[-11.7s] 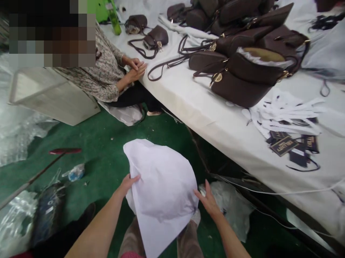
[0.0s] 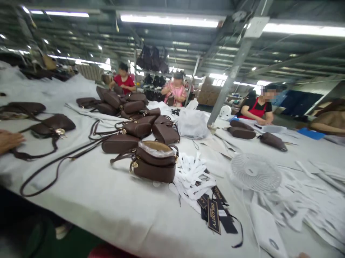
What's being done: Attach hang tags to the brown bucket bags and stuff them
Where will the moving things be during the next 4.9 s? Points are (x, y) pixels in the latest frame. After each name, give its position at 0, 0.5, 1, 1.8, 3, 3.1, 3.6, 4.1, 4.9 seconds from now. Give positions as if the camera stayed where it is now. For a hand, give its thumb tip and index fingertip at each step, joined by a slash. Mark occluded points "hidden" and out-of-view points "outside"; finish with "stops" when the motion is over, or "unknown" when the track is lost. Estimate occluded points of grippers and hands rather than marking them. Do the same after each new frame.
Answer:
brown bucket bag with gold emblem: (154, 163) (154, 163) (154, 163) (154, 163) (160, 171) stops
black hang tag with gold lettering: (213, 216) (213, 216) (213, 216) (231, 181) (150, 175) (151, 172) (157, 165) (155, 165) (152, 167)

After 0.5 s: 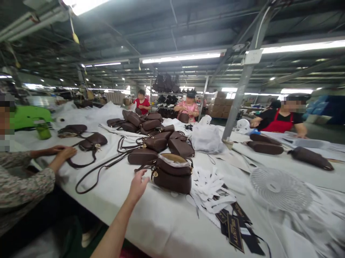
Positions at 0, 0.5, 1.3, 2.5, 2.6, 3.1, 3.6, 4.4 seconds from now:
brown bucket bag with gold emblem: (172, 174) (172, 174) (172, 174) (177, 178) stops
black hang tag with gold lettering: (234, 231) (234, 231) (243, 188) (170, 178) (170, 178) (174, 173) (172, 173) (170, 175)
left hand: (148, 178)/(148, 171) (163, 189)/(166, 185) (222, 198)/(221, 177) (162, 170)/(164, 170) (163, 168)/(166, 167) (164, 171)/(165, 164) (162, 169)/(163, 168) (162, 168)/(164, 169)

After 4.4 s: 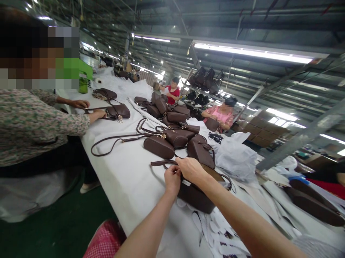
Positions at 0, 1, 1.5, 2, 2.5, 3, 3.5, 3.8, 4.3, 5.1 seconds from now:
black hang tag with gold lettering: (186, 182) (168, 181) (171, 182) stops
left hand: (180, 170)/(181, 172) (172, 171)/(169, 169) (174, 170)/(172, 170) stops
right hand: (182, 167)/(178, 165) (175, 168)/(176, 173) (178, 169)/(176, 172) (175, 167)/(175, 172) (178, 167)/(178, 172) (178, 167)/(178, 173) (177, 167)/(178, 173) (178, 168)/(179, 173) (178, 167)/(177, 170) (180, 166)/(178, 169)

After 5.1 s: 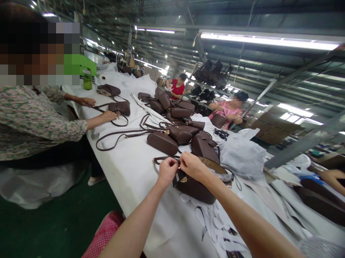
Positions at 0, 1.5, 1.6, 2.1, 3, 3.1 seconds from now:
brown bucket bag with gold emblem: (199, 185) (200, 184) (199, 183) (203, 177) (193, 185) (193, 185)
black hang tag with gold lettering: (176, 178) (177, 180) (175, 180) (174, 187) (188, 164) (189, 162)
left hand: (178, 165)/(177, 166) (178, 166)/(175, 168) (176, 165)/(173, 167) (173, 166)/(169, 166) (171, 183)/(172, 181) (169, 183)/(170, 183)
right hand: (183, 162)/(181, 165) (184, 162)/(183, 164) (183, 162)/(182, 165) (183, 181)/(178, 182) (185, 167)/(188, 166) (185, 165)/(186, 162)

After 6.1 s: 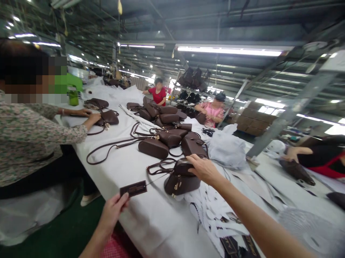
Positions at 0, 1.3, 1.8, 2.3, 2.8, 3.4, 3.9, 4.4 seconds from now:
brown bucket bag with gold emblem: (183, 178) (188, 189) (185, 187) (185, 185) (216, 238) (179, 202) (175, 195) (175, 201)
black hang tag with gold lettering: (133, 189) (148, 194) (149, 189) (149, 189) (154, 246) (138, 220) (130, 206) (126, 215)
left hand: (132, 192)/(131, 199) (160, 172)/(159, 182) (152, 161)/(156, 162) (146, 154)/(152, 150) (208, 156)/(204, 164) (167, 138)/(161, 143) (147, 127)/(148, 124) (166, 130)/(164, 124)
right hand: (189, 168)/(185, 159) (210, 199)/(211, 175) (224, 204)/(219, 198) (222, 210)/(216, 206) (202, 158)/(204, 127) (263, 125)/(253, 122) (216, 172)/(208, 155) (159, 131)/(160, 133)

